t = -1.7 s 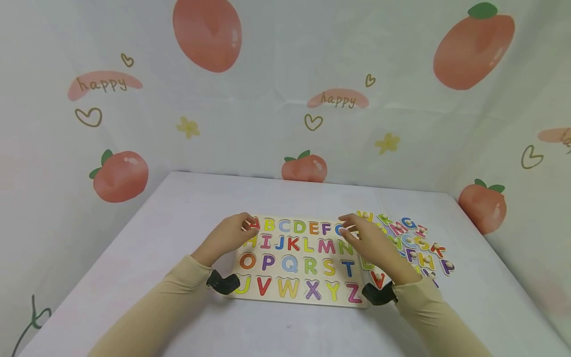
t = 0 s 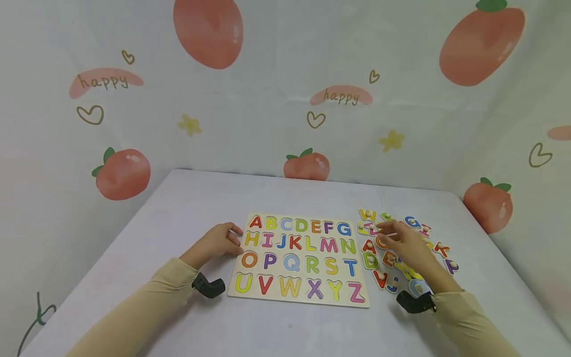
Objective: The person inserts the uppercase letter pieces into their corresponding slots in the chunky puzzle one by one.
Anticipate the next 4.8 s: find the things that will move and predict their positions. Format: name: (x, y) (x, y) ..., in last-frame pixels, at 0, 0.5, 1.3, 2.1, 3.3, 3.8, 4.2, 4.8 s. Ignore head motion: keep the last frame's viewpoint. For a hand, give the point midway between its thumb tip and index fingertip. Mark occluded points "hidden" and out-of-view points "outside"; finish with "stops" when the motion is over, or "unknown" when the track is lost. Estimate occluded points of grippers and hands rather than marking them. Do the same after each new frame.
red letter A piece: (368, 247) (368, 247) (367, 246) (325, 214) (255, 220) stops
right hand: (376, 232) (369, 242) (367, 248) (324, 216) (251, 219) (251, 221) (251, 223) (263, 222)

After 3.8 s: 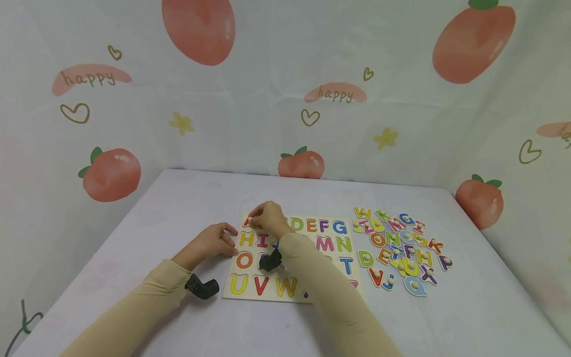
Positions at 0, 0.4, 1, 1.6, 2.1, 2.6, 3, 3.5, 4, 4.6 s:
yellow letter B piece: (378, 226) (378, 226) (378, 226) (378, 226) (378, 226) (378, 226) (378, 225) (378, 225) (363, 208) (299, 205)
right hand: (245, 221) (246, 223) (258, 222) (342, 214) (383, 206) (377, 221) (376, 224) (377, 225) (363, 209) (298, 207)

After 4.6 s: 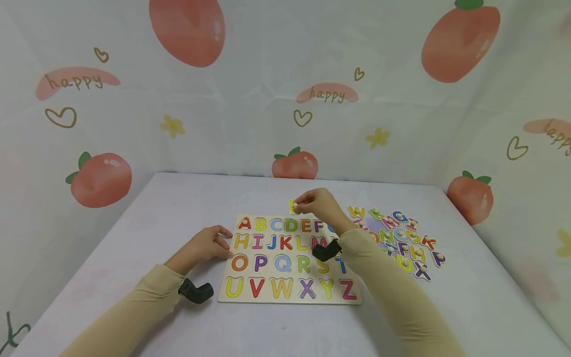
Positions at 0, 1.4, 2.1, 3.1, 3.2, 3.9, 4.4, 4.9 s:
yellow letter B piece: (294, 206) (260, 223) stops
right hand: (292, 208) (256, 223) (255, 224) (343, 208) (356, 206) (405, 215) (401, 225) (400, 230)

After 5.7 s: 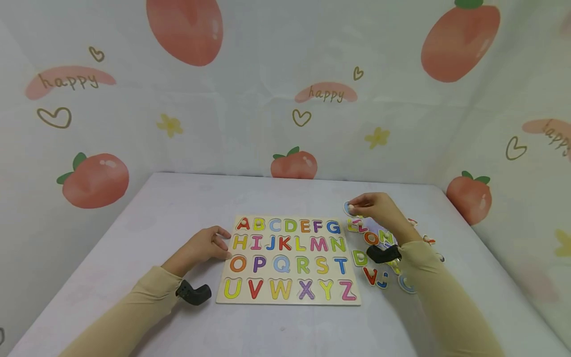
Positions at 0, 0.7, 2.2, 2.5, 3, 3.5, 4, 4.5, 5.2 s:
light blue letter C piece: (350, 208) (290, 214) (276, 224) stops
right hand: (348, 208) (287, 215) (270, 225) (272, 222) (316, 201) (365, 216) (364, 248) (361, 256) (360, 254)

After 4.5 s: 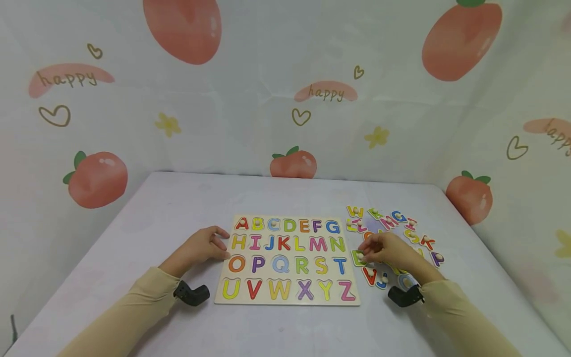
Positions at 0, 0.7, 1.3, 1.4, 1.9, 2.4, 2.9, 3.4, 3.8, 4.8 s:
green letter D piece: (359, 258) (357, 254) (318, 218) (310, 216) (291, 221) stops
right hand: (359, 258) (357, 255) (317, 221) (309, 219) (290, 221) (287, 225) (286, 226) (287, 225) (310, 211) (376, 242)

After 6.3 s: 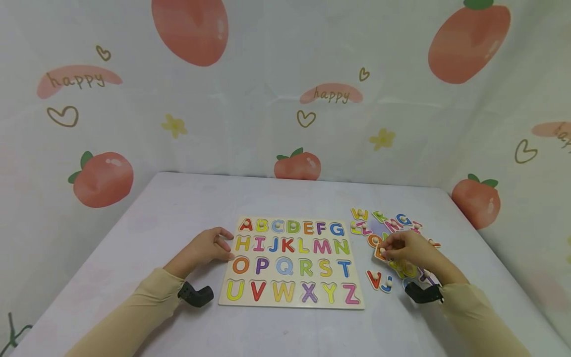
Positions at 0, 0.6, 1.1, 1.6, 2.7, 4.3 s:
orange letter E piece: (382, 253) (349, 224) (315, 226) (308, 227) stops
right hand: (379, 255) (347, 226) (314, 227) (306, 228) (309, 226) (407, 248)

